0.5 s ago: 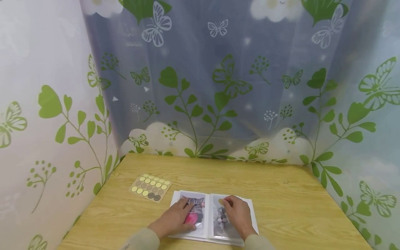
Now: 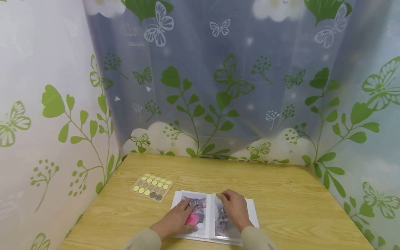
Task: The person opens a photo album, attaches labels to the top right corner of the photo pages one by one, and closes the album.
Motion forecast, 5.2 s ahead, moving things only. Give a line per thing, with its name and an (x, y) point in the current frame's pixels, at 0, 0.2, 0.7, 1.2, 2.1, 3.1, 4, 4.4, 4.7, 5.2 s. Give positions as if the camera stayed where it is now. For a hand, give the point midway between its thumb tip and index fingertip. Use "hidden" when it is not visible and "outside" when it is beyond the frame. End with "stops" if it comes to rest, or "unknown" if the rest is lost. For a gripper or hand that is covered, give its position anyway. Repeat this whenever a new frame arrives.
round gold sticker: (219, 196) (217, 194) (210, 190) (208, 189) (204, 197) hidden hidden hidden hidden hidden
right hand: (219, 192) (217, 189) (209, 187) (207, 186) (204, 193) (201, 198) (200, 201) (200, 200) (199, 199) (196, 201)

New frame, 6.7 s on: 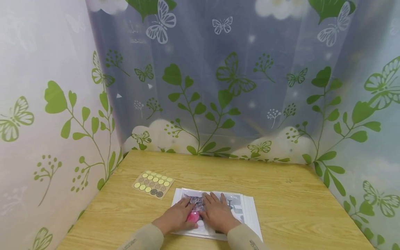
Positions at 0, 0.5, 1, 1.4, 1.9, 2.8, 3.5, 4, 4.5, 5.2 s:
right hand: (202, 199) (201, 197) (199, 197) (198, 197) (198, 197) (198, 201) (201, 200) (202, 201) (204, 203) (213, 204)

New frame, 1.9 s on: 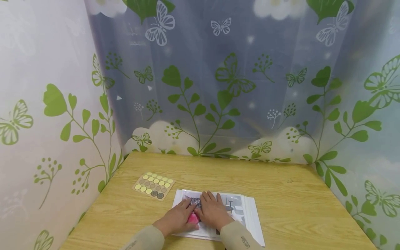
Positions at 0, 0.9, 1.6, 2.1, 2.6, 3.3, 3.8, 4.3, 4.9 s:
right hand: (198, 198) (199, 202) (201, 201) (203, 202) (205, 204) (213, 205) (221, 208) (231, 208) (234, 210)

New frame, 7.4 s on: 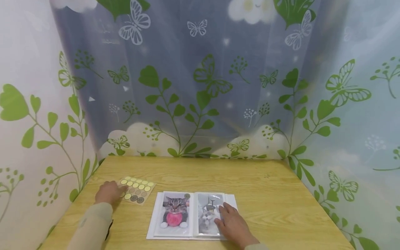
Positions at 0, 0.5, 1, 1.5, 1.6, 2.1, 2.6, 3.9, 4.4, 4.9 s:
sheet of round gold stickers: (136, 190) (137, 190) (139, 191) (139, 191) (139, 191) (139, 191) (143, 182) (186, 180) (195, 182) (197, 185)
round gold sticker: (134, 198) (134, 198) (137, 200) (137, 201) (137, 201) (138, 201) (147, 191) (192, 190) (200, 193) (202, 196)
left hand: (126, 184) (127, 186) (126, 186) (128, 183) (129, 182) (127, 181) (136, 174) (175, 174) (184, 176) (185, 180)

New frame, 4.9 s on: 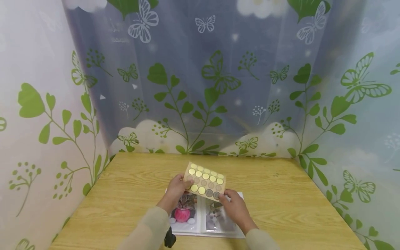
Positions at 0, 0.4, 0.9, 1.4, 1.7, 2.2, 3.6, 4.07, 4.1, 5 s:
left hand: (193, 177) (193, 180) (189, 177) (191, 179) (197, 183) (207, 186) (208, 187) (209, 188) stops
right hand: (219, 192) (222, 192) (224, 191) (225, 189) (225, 189) (224, 189) (210, 188) stops

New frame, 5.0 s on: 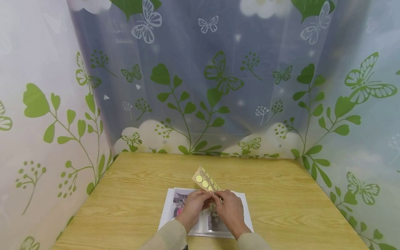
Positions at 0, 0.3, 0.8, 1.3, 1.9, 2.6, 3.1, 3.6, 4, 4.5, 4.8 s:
sheet of round gold stickers: (206, 181) (206, 180) (206, 180) (207, 181) (206, 185) (182, 180) (160, 181) (150, 182) (147, 185) stops
round gold sticker: hidden hidden hidden hidden (224, 192) (227, 195) (229, 196) (231, 196) (231, 196) (234, 195) (235, 195)
left hand: (213, 190) (213, 190) (212, 189) (212, 189) (208, 188) (185, 182) (166, 182) (156, 183) (149, 186) (148, 186) (167, 181)
right hand: (214, 191) (215, 190) (215, 190) (217, 190) (225, 187) (229, 191) (232, 192) (232, 192) (233, 192) (236, 191) (238, 191)

